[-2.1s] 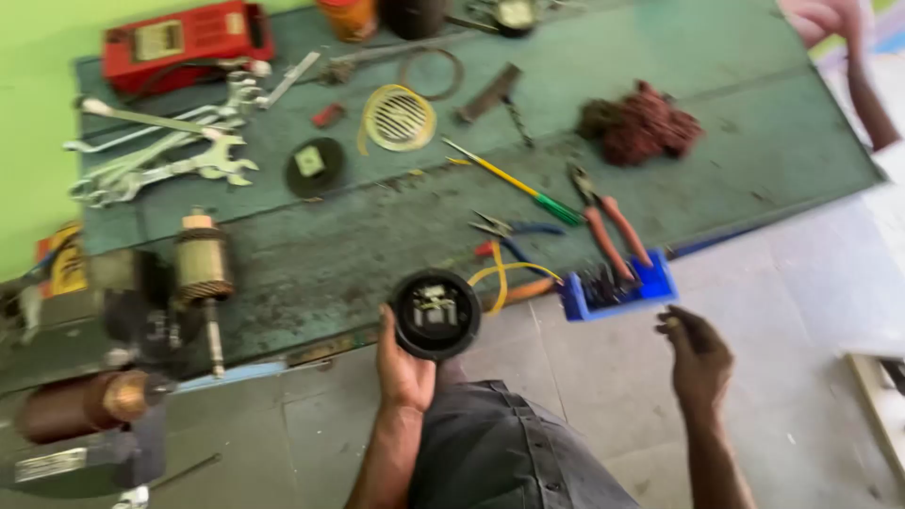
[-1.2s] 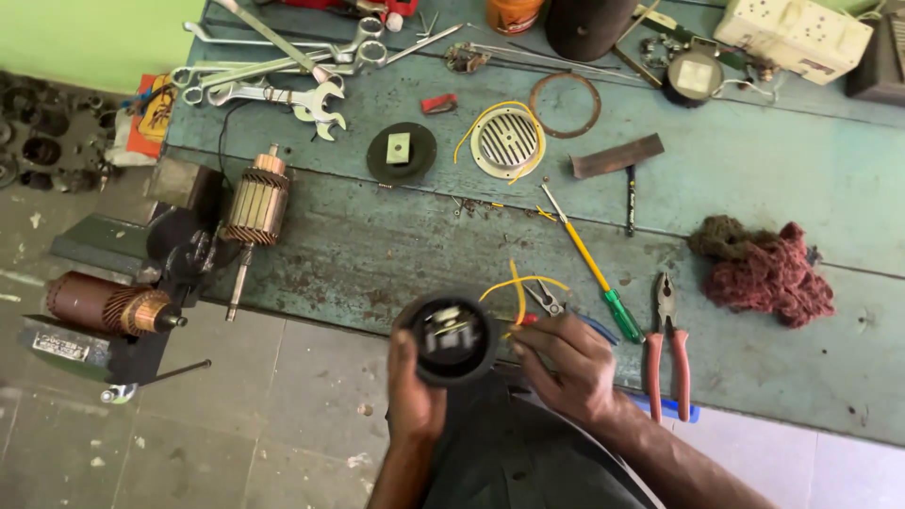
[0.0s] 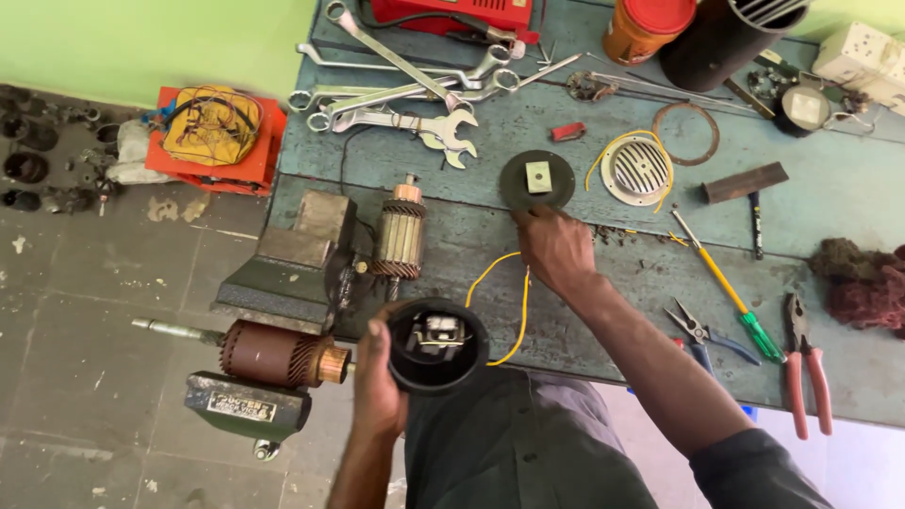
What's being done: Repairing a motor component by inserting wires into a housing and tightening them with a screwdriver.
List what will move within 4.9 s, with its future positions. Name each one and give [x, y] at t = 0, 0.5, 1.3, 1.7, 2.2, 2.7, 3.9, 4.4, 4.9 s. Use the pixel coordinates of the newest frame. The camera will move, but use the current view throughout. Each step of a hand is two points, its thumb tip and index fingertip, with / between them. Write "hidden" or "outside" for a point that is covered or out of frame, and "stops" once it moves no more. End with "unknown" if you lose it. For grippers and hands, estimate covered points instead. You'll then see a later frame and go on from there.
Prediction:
round black housing with yellow wires: [436, 348] [443, 379] outside outside outside [44, 456] [254, 249] [319, 242] [335, 241]
left hand: [369, 321]/[413, 305] [376, 373]/[411, 345] outside outside outside [11, 433]/[56, 422] [248, 220]/[269, 225] [335, 223]/[341, 233] [344, 245]/[355, 236]
right hand: [527, 230]/[521, 220] [513, 251]/[515, 239] outside outside [155, 441]/[157, 440] [136, 378]/[137, 390] [298, 292]/[290, 299] [346, 283]/[353, 280] [332, 284]/[334, 289]

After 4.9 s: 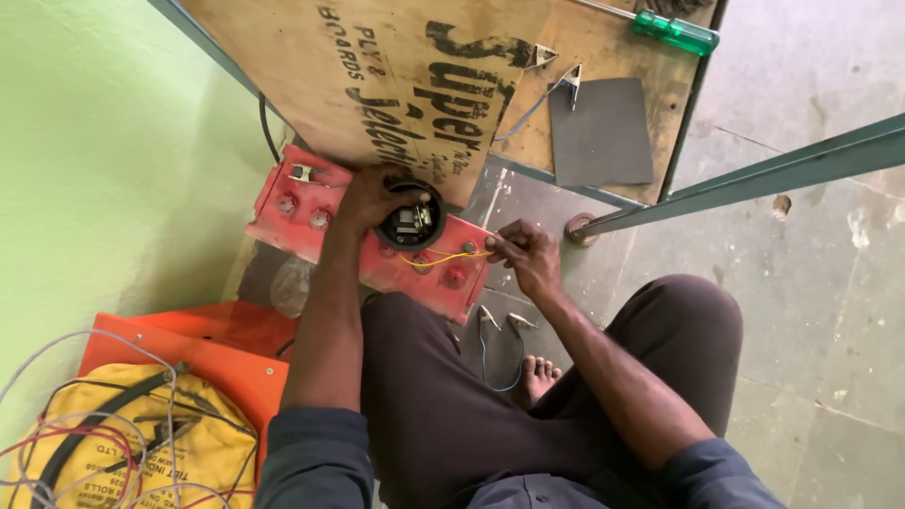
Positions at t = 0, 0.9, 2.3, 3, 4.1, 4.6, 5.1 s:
round black housing with yellow wires: [410, 216] [415, 204] [419, 200] [418, 201] [361, 451] outside outside
left hand: [425, 199]/[409, 184] [458, 268]/[457, 248] [324, 190]/[316, 174] [371, 190]/[367, 195] outside/[303, 494] outside unknown
right hand: [491, 238]/[498, 239] [489, 236]/[491, 235] [486, 245]/[486, 233] [496, 229]/[497, 226] [436, 421]/[427, 418] outside outside

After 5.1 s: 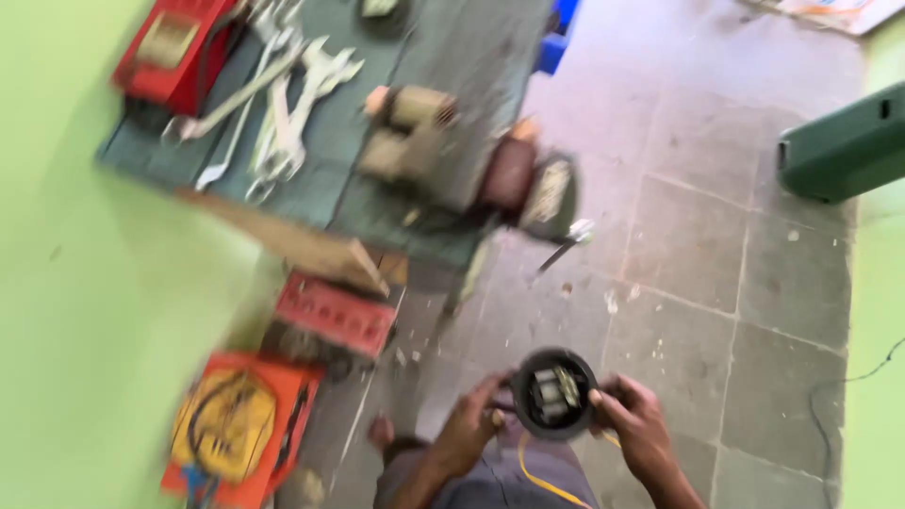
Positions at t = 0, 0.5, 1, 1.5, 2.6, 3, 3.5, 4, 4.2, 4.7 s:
round black housing with yellow wires: [553, 393] [712, 280] [671, 112] [566, 29] [483, 46] outside outside outside outside outside
small brass contact strip: hidden [380, 60] [380, 60] [380, 60] [425, 43] [477, 18] [485, 9] [487, 7] outside [483, 1]
left hand: [501, 423]/[512, 370] [699, 243]/[704, 257] [646, 81]/[662, 97] [532, 39]/[537, 42] [465, 55]/[463, 63] [484, 13]/[469, 20] outside [499, 7]/[481, 9] [496, 5]/[479, 6] outside/[476, 4]
right hand: [596, 393]/[595, 400] [746, 281]/[738, 276] [699, 102]/[692, 103] outside [433, 4]/[429, 2] outside outside outside outside outside

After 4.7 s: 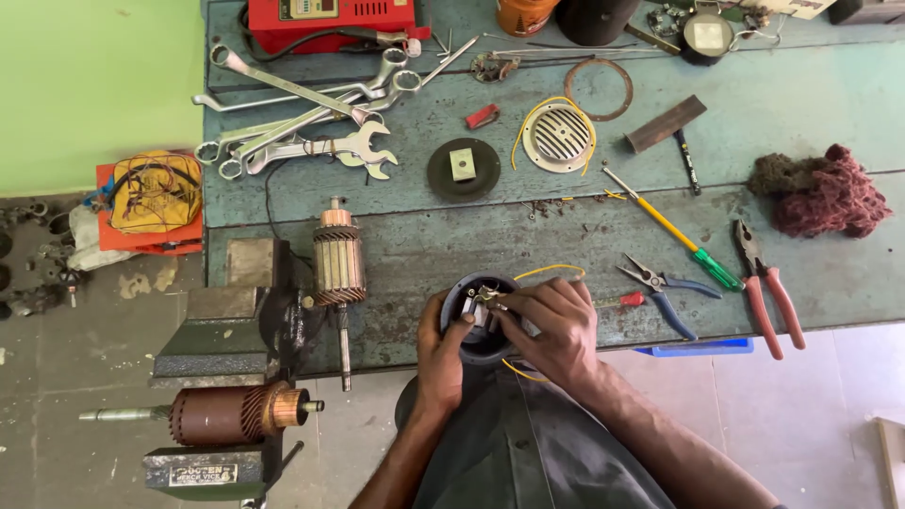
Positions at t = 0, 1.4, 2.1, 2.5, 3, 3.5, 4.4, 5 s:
round black housing with yellow wires: [481, 320] [478, 322] [480, 324] [476, 328] [470, 361] [481, 371] [536, 369] [532, 367]
small brass contact strip: [488, 296] [481, 300] [479, 303] [484, 309] hidden hidden [544, 363] [542, 362]
left hand: [469, 317]/[466, 294] [462, 311]/[464, 297] [465, 308]/[466, 299] [470, 312]/[467, 301] [441, 340]/[472, 303] [469, 343]/[490, 278] [543, 364]/[531, 286] [548, 364]/[528, 288]
right hand: [499, 312]/[502, 298] [499, 315]/[495, 298] [499, 315]/[494, 297] [499, 328]/[498, 310] [556, 318]/[537, 309] [504, 336]/[500, 327] [544, 312]/[542, 338] [544, 325]/[536, 329]

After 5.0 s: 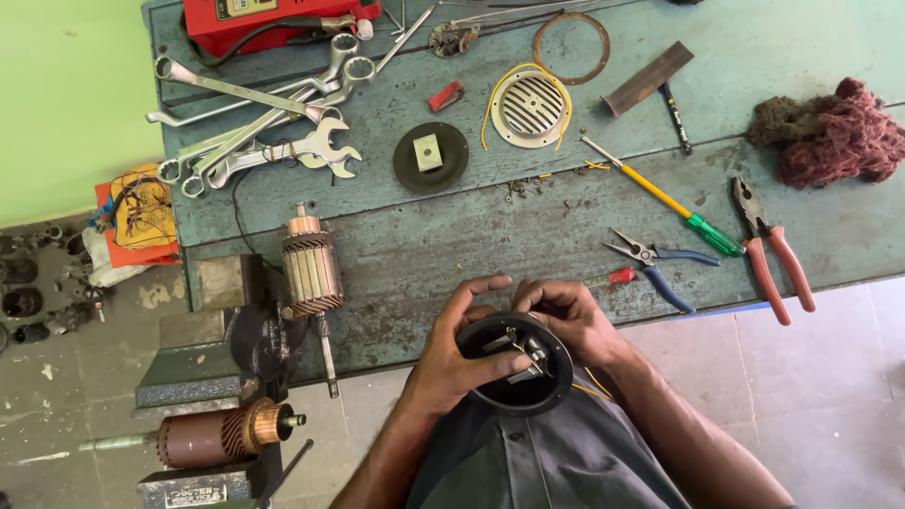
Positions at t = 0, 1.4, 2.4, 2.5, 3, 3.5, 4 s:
left hand: [525, 363]/[506, 282] [527, 353]/[510, 298] [529, 355]/[508, 294] [533, 355]/[506, 288] [529, 355]/[497, 281] [534, 358]/[506, 283] [531, 360]/[521, 309]

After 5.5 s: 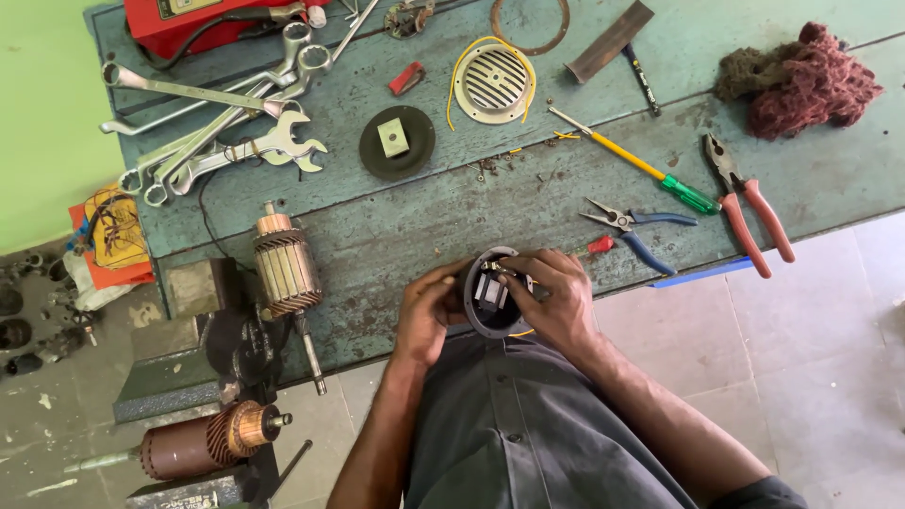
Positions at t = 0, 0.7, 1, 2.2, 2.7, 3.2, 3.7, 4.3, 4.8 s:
round black housing with yellow wires: [499, 293] [497, 294] [497, 287] [495, 292] [494, 292] [495, 288] [492, 294] [482, 298] [455, 289]
small brass contact strip: [493, 267] [499, 269] [503, 261] [498, 267] [498, 265] [498, 264] [496, 270] [490, 277] [467, 269]
left hand: [449, 280]/[468, 262] [464, 273]/[473, 264] [465, 272]/[473, 265] [464, 276]/[473, 267] [462, 274]/[470, 269] [455, 275]/[466, 269] [455, 274]/[467, 274] [487, 280]/[477, 258] [444, 265]/[446, 255]
right hand: [505, 278]/[507, 262] [509, 280]/[510, 263] [517, 275]/[519, 260] [513, 281]/[511, 265] [513, 280]/[512, 264] [514, 280]/[512, 263] [512, 283]/[510, 266] [524, 277]/[516, 253] [611, 311]/[579, 290]

